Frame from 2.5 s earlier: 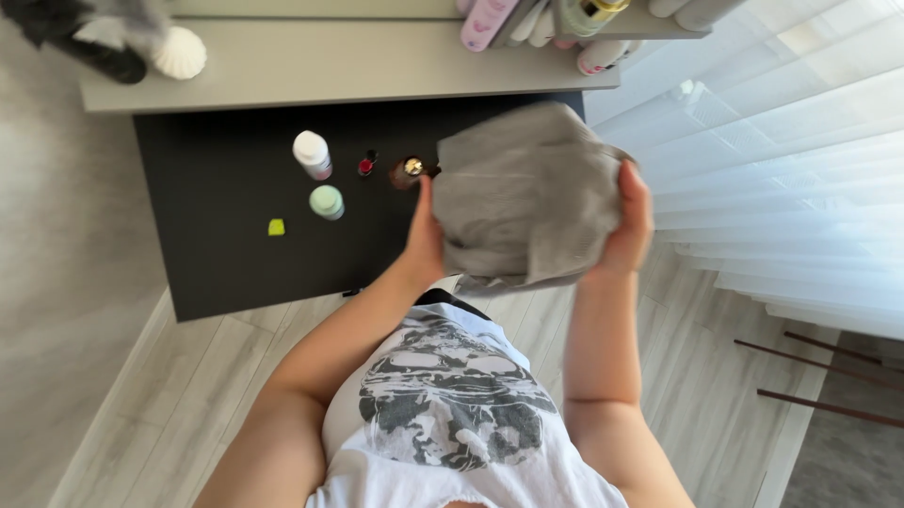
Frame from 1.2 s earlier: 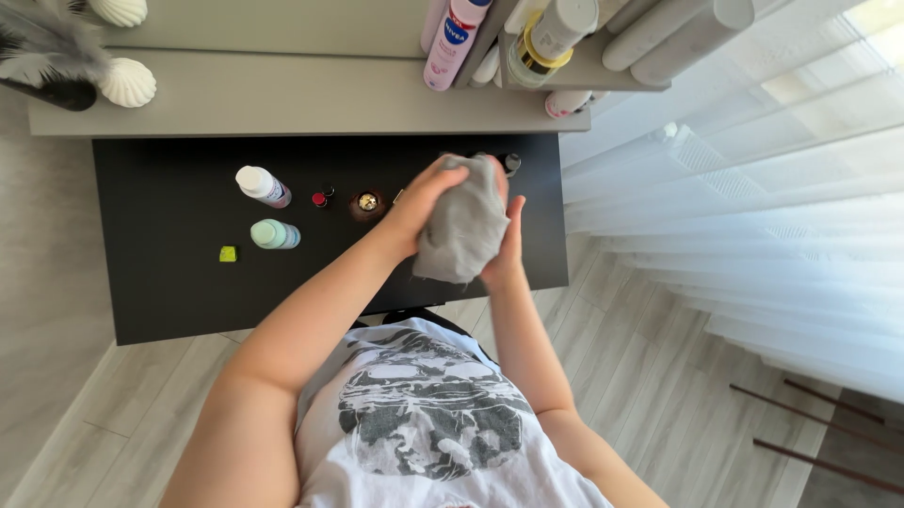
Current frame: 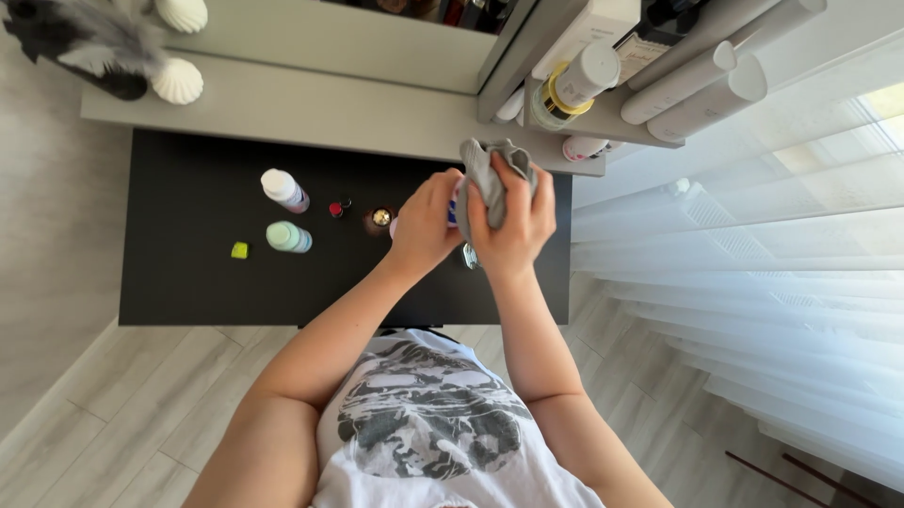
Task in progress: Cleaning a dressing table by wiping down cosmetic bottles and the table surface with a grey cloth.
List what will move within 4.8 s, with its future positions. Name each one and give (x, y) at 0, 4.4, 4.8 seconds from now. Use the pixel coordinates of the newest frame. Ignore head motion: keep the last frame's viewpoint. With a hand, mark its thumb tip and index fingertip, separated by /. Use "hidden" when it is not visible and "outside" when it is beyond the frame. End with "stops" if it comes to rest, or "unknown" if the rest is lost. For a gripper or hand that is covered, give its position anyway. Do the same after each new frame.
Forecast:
grey cloth: (490, 181) outside outside
pink Nivea spray can with blue cap: (444, 212) (217, 91) (217, 91)
white vase with grey feathers: (172, 78) (195, 91) (194, 95)
left hand: (473, 217)/(462, 177) (305, 146)/(273, 125) (304, 145)/(265, 122)
right hand: (473, 181)/(497, 156) outside (192, 4)/outside

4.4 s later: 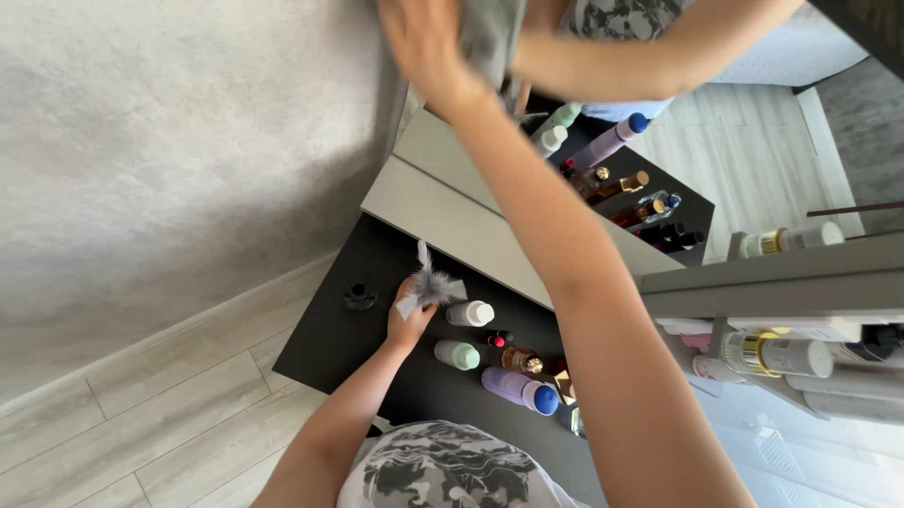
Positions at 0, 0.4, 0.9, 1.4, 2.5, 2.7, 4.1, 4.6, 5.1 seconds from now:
grey cloth: (489, 42) (453, 162) (556, 132) (812, 222) (627, 286) (767, 276) (457, 255) (311, 208) (395, 281)
white vase with grey feathers: (424, 291) (427, 298) (398, 323) stops
left hand: (434, 299)/(422, 275) (434, 299)/(418, 270) (425, 366)/(406, 345) (413, 357)/(396, 344) (405, 331)/(389, 317) (406, 337)/(391, 324) (369, 391)/(344, 388) (299, 368)/(261, 368) (398, 330)/(375, 273)
right hand: (401, 64)/(398, 25) (431, 185)/(421, 158) (519, 156)/(517, 128) (720, 182)/(721, 170) (604, 289)/(614, 264) (799, 281)/(861, 280) (439, 264)/(431, 232) (323, 188)/(313, 163) (441, 280)/(448, 248)

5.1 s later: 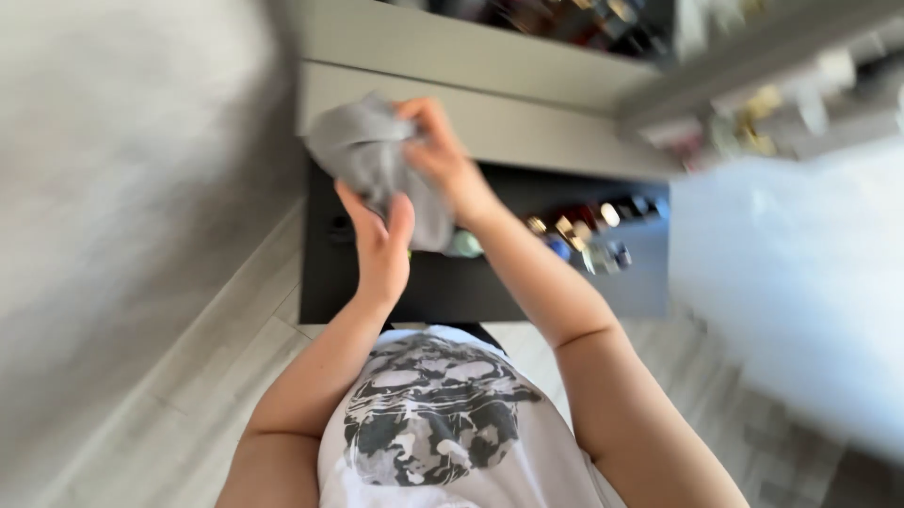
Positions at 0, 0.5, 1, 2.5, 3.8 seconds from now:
grey cloth: (379, 162) (556, 163) (560, 142) (517, 275) (522, 274)
left hand: (406, 207)/(355, 163) (481, 200)/(503, 189) (460, 252)/(479, 254) (529, 261)/(533, 261) (490, 241)/(500, 201)
right hand: (423, 138)/(416, 105) (562, 159)/(575, 125) (563, 158)/(563, 131) (533, 292)/(524, 275) (535, 293)/(555, 254)

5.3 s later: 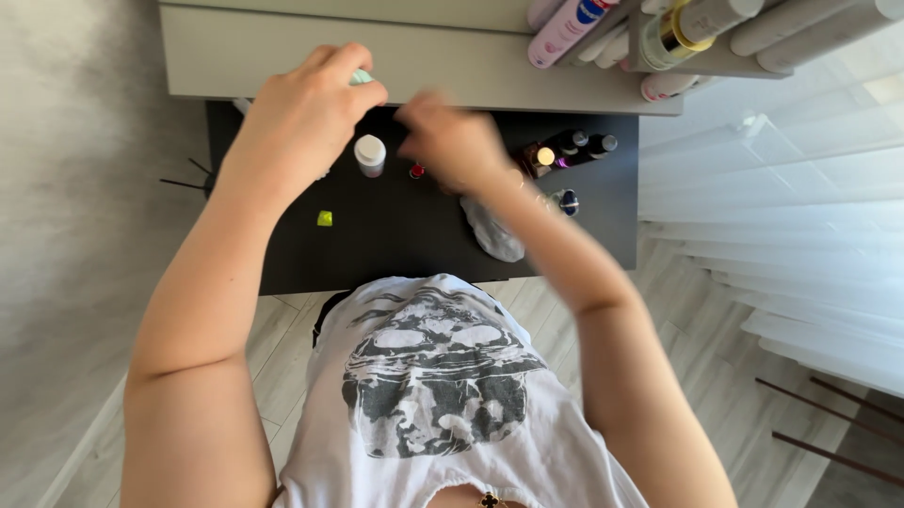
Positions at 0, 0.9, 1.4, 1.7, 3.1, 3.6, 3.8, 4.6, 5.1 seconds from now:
spray can with white cap: (370, 155) (520, 41) (518, 48) (525, 16) stops
mint green spray can: (359, 78) (485, 58) (496, 45) (508, 23) (489, 17) stops
square gold perfume bottle: (501, 184) (501, 184) (501, 184) (501, 184) (501, 184) (501, 184) (501, 184) (503, 181) (438, 63)
dark red perfume bottle with gold cap: (535, 159) (535, 159) (535, 159) (535, 159) (535, 159) (535, 159) (535, 159) (530, 158) (501, 87)
dark pink mist bottle with black cap: (566, 144) (566, 144) (566, 144) (566, 144) (530, 84) (533, 71) (536, 64) (537, 55) (537, 55)
purple mist bottle with black cap: (589, 150) (589, 150) (589, 150) (589, 150) (585, 76) (571, 67) (568, 65) stops
left hand: (340, 111)/(368, 103) (470, 57)/(500, 60) (500, 37)/(506, 32) (499, 50)/(511, 40) (526, 92)/(531, 55) (516, 70)/(550, 37) (519, 61)/(548, 29) (490, 182)/(495, 168) (426, 72)/(441, 34)
right hand: (426, 137)/(421, 103) (528, 37)/outside (536, 36)/outside (563, 74)/(578, 38) (550, 93)/(589, 49) (540, 96)/(577, 51) (540, 91)/(572, 50) (521, 170)/(537, 144) (504, 94)/(513, 62)

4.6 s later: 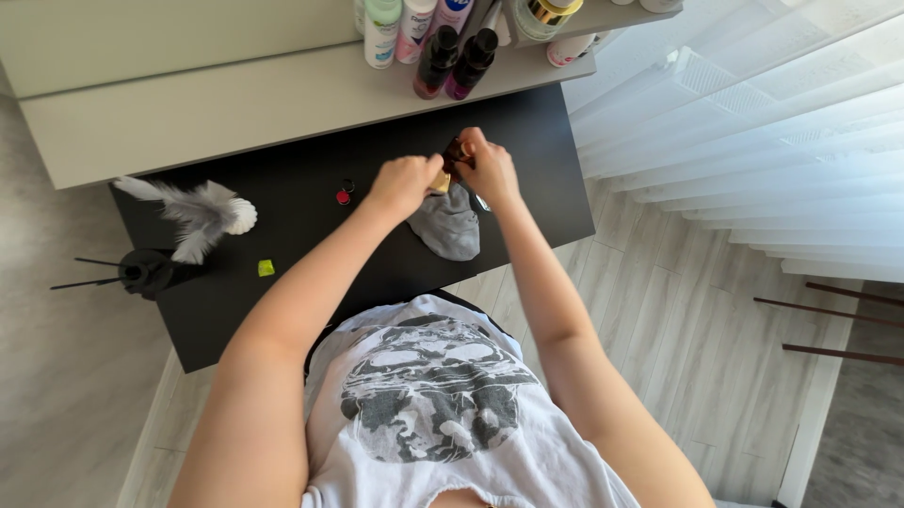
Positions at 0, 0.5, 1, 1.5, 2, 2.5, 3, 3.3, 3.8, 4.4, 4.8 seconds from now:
round pink perfume bottle with gold cap: (386, 190) (386, 190) (386, 190) (386, 190) (372, 186) (373, 190) (349, 175) (288, 99) (303, 89) (331, 93) (331, 93)
square gold perfume bottle: (438, 181) (328, 80) (332, 67) stops
dark red perfume bottle with gold cap: (456, 152) (389, 93) (371, 71) (365, 67) (374, 66) stops
clear perfume bottle with dark blue cap: (482, 202) (482, 202) (482, 202) (482, 202) (482, 202) (482, 202) (482, 202) (482, 202) (482, 202) (505, 185) (506, 184)
red and black lipstick tubes: (345, 193) (345, 193) (345, 193) (345, 193) (345, 193) (345, 193) (345, 193) (345, 193) (345, 193) (367, 176) (346, 177)
left hand: (428, 183)/(429, 168) (328, 90)/(331, 48) (338, 80)/(340, 35) (343, 71)/(338, 28) (336, 121)/(303, 54) (363, 219)/(355, 165) (348, 197)/(339, 151) (303, 128)/(277, 78) (307, 118)/(294, 64) (375, 198)/(372, 167) (350, 191)/(350, 183)
right hand: (457, 164)/(465, 135) (409, 95)/(405, 61) (395, 71)/(381, 38) (392, 72)/(376, 35) (386, 208)/(362, 178) (378, 204)/(374, 155) (357, 177)/(356, 129) (400, 142)/(406, 98) (470, 169)/(478, 137) (502, 198)/(511, 164) (504, 201)/(507, 167)

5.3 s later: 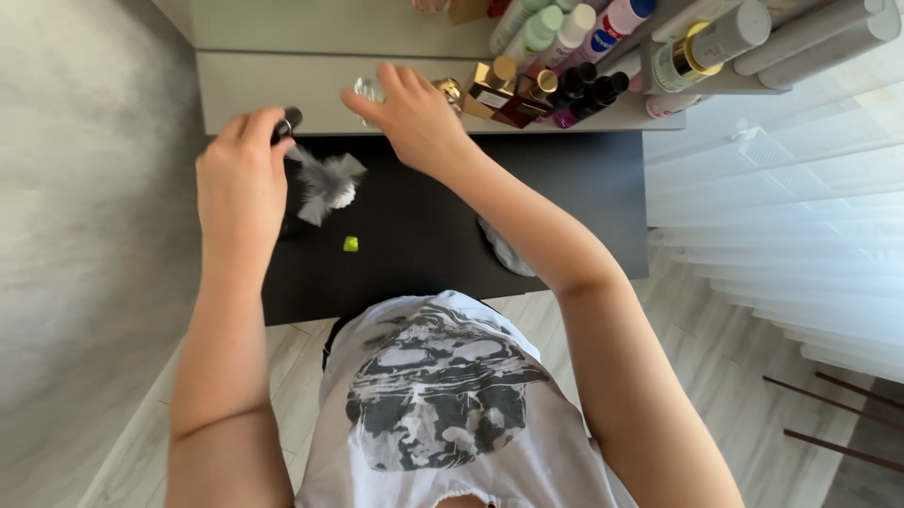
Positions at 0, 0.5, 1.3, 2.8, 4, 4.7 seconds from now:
white vase with grey feathers: (335, 188) (335, 188) (335, 188) (335, 188) (381, 172) (379, 75)
round pink perfume bottle with gold cap: (448, 96) (448, 96) (448, 96) (449, 114) (476, 103) (476, 103)
clear perfume bottle with dark blue cap: (369, 99) (434, 59) (466, 58) (486, 58) stops
red and black lipstick tubes: (287, 124) (272, 132) (302, 135) (439, 32) (474, 60) (474, 60)
left hand: (288, 136)/(278, 115) (280, 150)/(269, 127) (309, 149)/(297, 126) (439, 61)/(447, 52) (173, 250)/(158, 238) (296, 249)/(270, 216)
right hand: (395, 121)/(362, 95) (396, 94)/(401, 74) (424, 101)/(433, 79) (441, 144)/(468, 122) (382, 170)/(380, 162) (372, 75)/(397, 78)

